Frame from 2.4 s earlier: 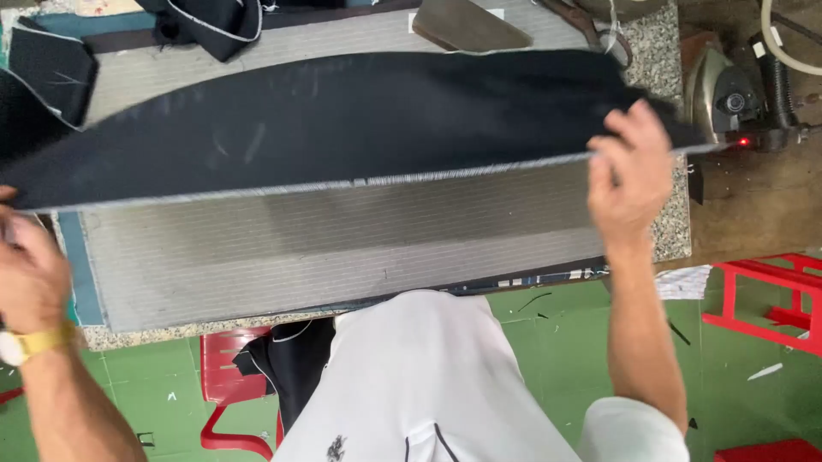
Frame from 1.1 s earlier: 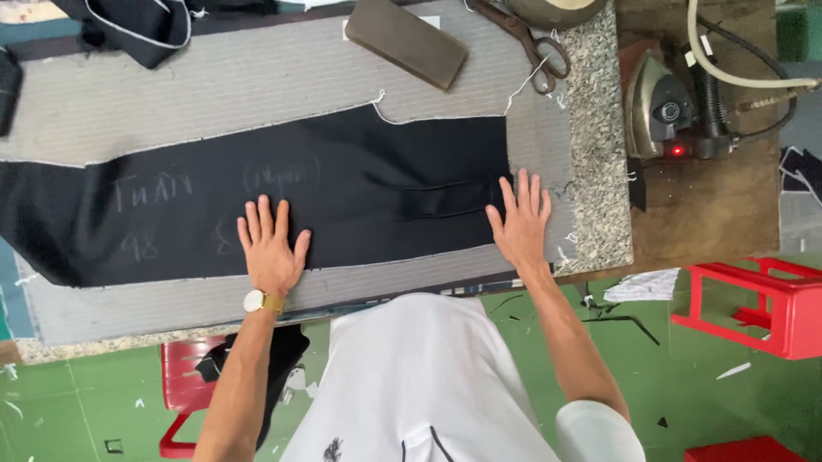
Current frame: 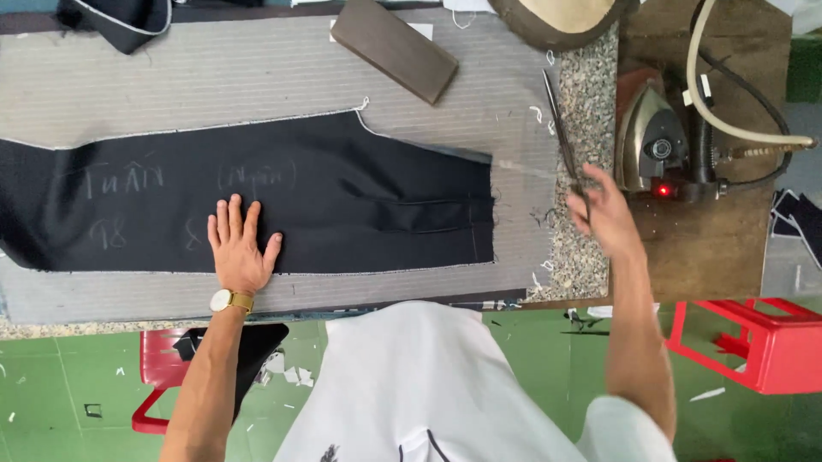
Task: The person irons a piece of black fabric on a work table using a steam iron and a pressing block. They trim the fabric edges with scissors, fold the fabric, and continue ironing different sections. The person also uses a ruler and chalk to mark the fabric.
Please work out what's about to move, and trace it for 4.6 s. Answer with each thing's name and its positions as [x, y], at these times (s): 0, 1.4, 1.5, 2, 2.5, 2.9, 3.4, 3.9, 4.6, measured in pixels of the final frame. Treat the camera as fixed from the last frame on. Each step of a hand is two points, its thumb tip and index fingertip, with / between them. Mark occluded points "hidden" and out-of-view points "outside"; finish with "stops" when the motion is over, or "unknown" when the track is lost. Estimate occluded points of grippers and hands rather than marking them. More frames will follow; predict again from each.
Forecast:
large tailor's scissors: [568, 157] [525, 208] [538, 198] [422, 179] [399, 171] [432, 168] [557, 183] [558, 187] [535, 239]
right hand: [566, 199]/[583, 168] [522, 247]/[535, 230] [529, 240]/[544, 222] [438, 211]/[445, 193] [409, 207]/[424, 189] [439, 210]/[449, 187] [539, 214]/[549, 205] [555, 224]/[563, 213] [546, 285]/[541, 260]

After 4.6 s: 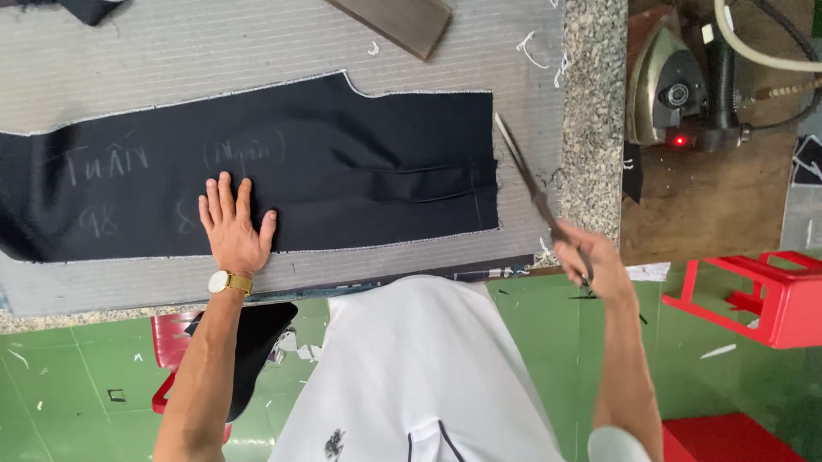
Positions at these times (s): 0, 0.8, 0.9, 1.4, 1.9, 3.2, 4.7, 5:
black fabric trouser panel: [244, 169] [244, 169] [244, 169] [244, 169] [244, 169] [221, 181] [200, 177] [199, 172]
large tailor's scissors: [539, 200] [520, 269] [519, 264] [551, 236] [494, 33] [510, 15] stops
left hand: [277, 212]/[246, 179] [278, 211]/[247, 178] [277, 211]/[248, 179] [278, 214]/[247, 181] [273, 216]/[243, 185] [14, 227]/outside [264, 204]/[223, 182] [292, 239]/[257, 224]
right hand: [552, 249]/[547, 223] [517, 319]/[526, 302] [515, 314]/[525, 297] [532, 270]/[548, 256] [506, 87]/[523, 59] [457, 222]/[473, 207] [694, 74]/[734, 41] [689, 45]/[704, 49]

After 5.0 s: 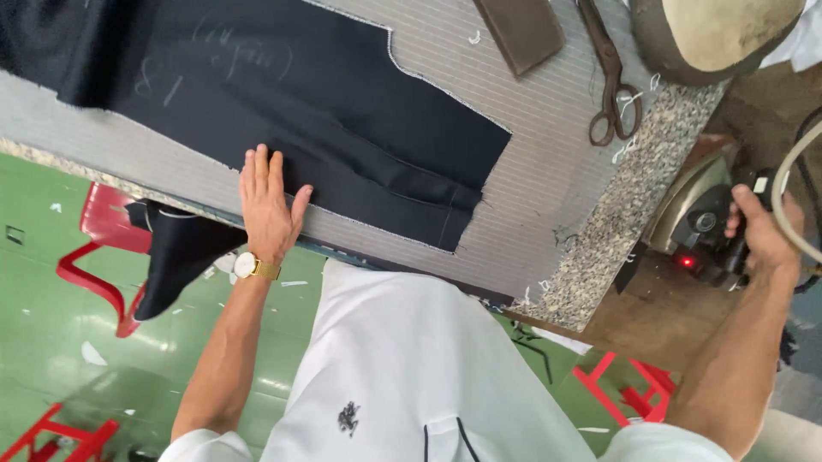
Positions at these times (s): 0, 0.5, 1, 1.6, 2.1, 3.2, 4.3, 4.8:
steam iron: [706, 216] [669, 292] [568, 256] [529, 200] [508, 186] [464, 166] [407, 140] [396, 146]
left hand: [309, 186]/[279, 153] [396, 196]/[393, 155] [460, 204]/[489, 154] [439, 185]/[458, 127] [401, 172]/[413, 111] [342, 143]/[338, 69] [299, 103]/[295, 27] [429, 18]/outside
right hand: [737, 186]/[746, 197] [674, 267]/[695, 245] [532, 256]/[551, 228] [482, 214]/[492, 190] [452, 196]/[466, 180] [405, 172]/[424, 163] [337, 144]/[358, 129] [332, 156]/[348, 137]

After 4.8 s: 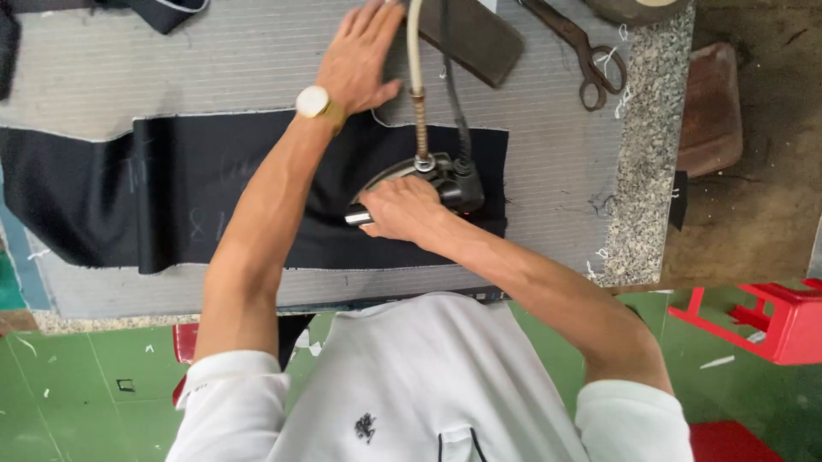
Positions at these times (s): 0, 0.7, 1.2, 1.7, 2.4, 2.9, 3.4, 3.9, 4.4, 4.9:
steam iron: [414, 195] [580, 205] [586, 216] [591, 220] [582, 227] [458, 192] [424, 187] [573, 223] [586, 243] [581, 246]
brown rectangular pressing block: [465, 36] [414, 147] [443, 190] [427, 162] [247, 226] [264, 226] [272, 223] [390, 198] [454, 146] [446, 138]
left hand: [398, 82]/[400, 7] [395, 184]/[394, 119] [422, 218]/[434, 164] [407, 205]/[401, 149] [274, 251]/[221, 240] [287, 255]/[230, 231] [292, 250]/[256, 225] [380, 222]/[390, 190] [439, 177]/[454, 146] [480, 243]/[488, 199]
right hand: [366, 230]/[372, 207] [534, 210]/[546, 209] [561, 198]/[579, 198] [570, 201]/[590, 187] [563, 208]/[579, 198] [417, 228]/[425, 198] [379, 217]/[392, 194] [549, 206]/[570, 198] [559, 237]/[574, 223] [547, 264]/[557, 242]

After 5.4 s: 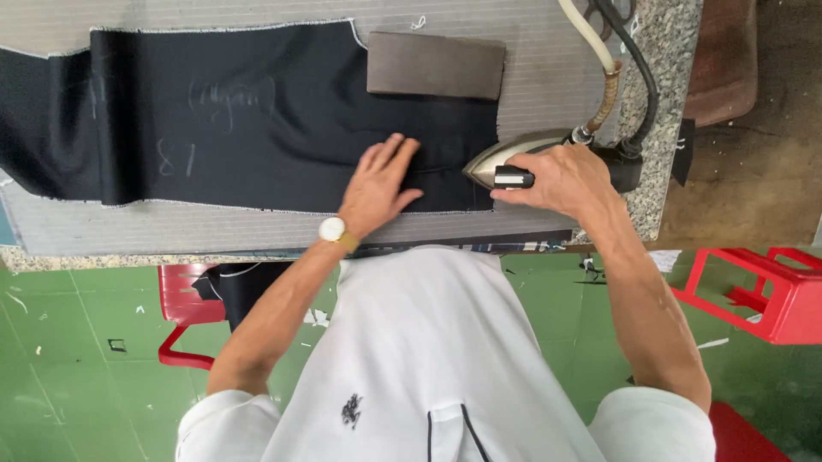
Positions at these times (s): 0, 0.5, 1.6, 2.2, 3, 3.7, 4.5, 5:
steam iron: [546, 167] [505, 171] [428, 177] [507, 180] [572, 192] [560, 191] [435, 182] [543, 192]
brown rectangular pressing block: [435, 67] [435, 67] [435, 67] [420, 89] [435, 178] [262, 150] [268, 184] [381, 182]
left hand: [423, 193]/[417, 142] [403, 202]/[388, 141] [348, 165]/[324, 109] [410, 126]/[409, 77] [424, 203]/[438, 169] [286, 190]/[247, 155] [279, 219]/[247, 186] [368, 206]/[380, 173]
right hand: [501, 200]/[514, 176] [460, 198]/[465, 179] [376, 202]/[391, 187] [455, 186]/[471, 172] [533, 185]/[553, 173] [518, 191]/[542, 176] [384, 197]/[401, 179] [506, 182]/[529, 176]

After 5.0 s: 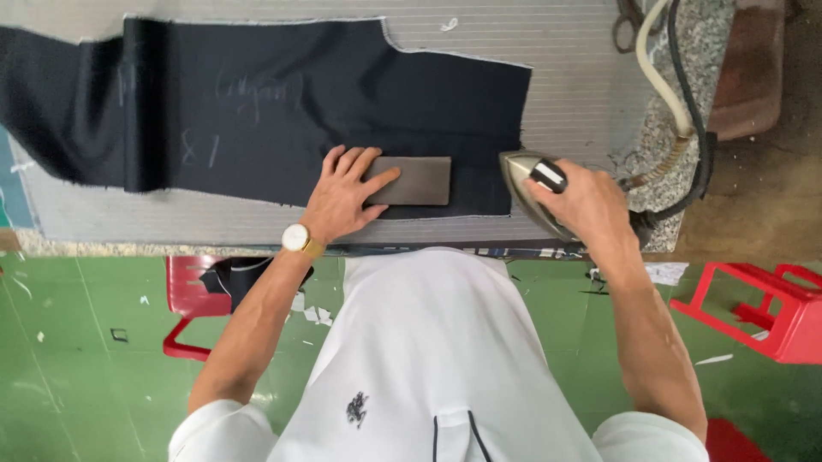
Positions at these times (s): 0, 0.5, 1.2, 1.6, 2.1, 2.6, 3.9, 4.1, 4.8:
black fabric trouser panel: [259, 110] [259, 110] [259, 110] [259, 110] [259, 110] [259, 116] [263, 143] stops
steam iron: [563, 196] [641, 220] [805, 110] [783, 78] stops
brown rectangular pressing block: [398, 181] [419, 179] [493, 173] [478, 5] outside stops
left hand: [383, 204]/[398, 171] [409, 205]/[417, 173] [472, 194]/[493, 160] [462, 38]/outside [331, 165]/[325, 148] [287, 207]/[285, 179] [383, 131]/[373, 93] [383, 141]/[371, 102] [354, 180]/[330, 156]
right hand: [526, 185]/[549, 180] [625, 195]/[643, 214] outside [808, 17]/outside [497, 218]/[495, 205] [507, 203]/[511, 209] [444, 159]/[460, 120] [535, 169]/[554, 138] [784, 78]/outside

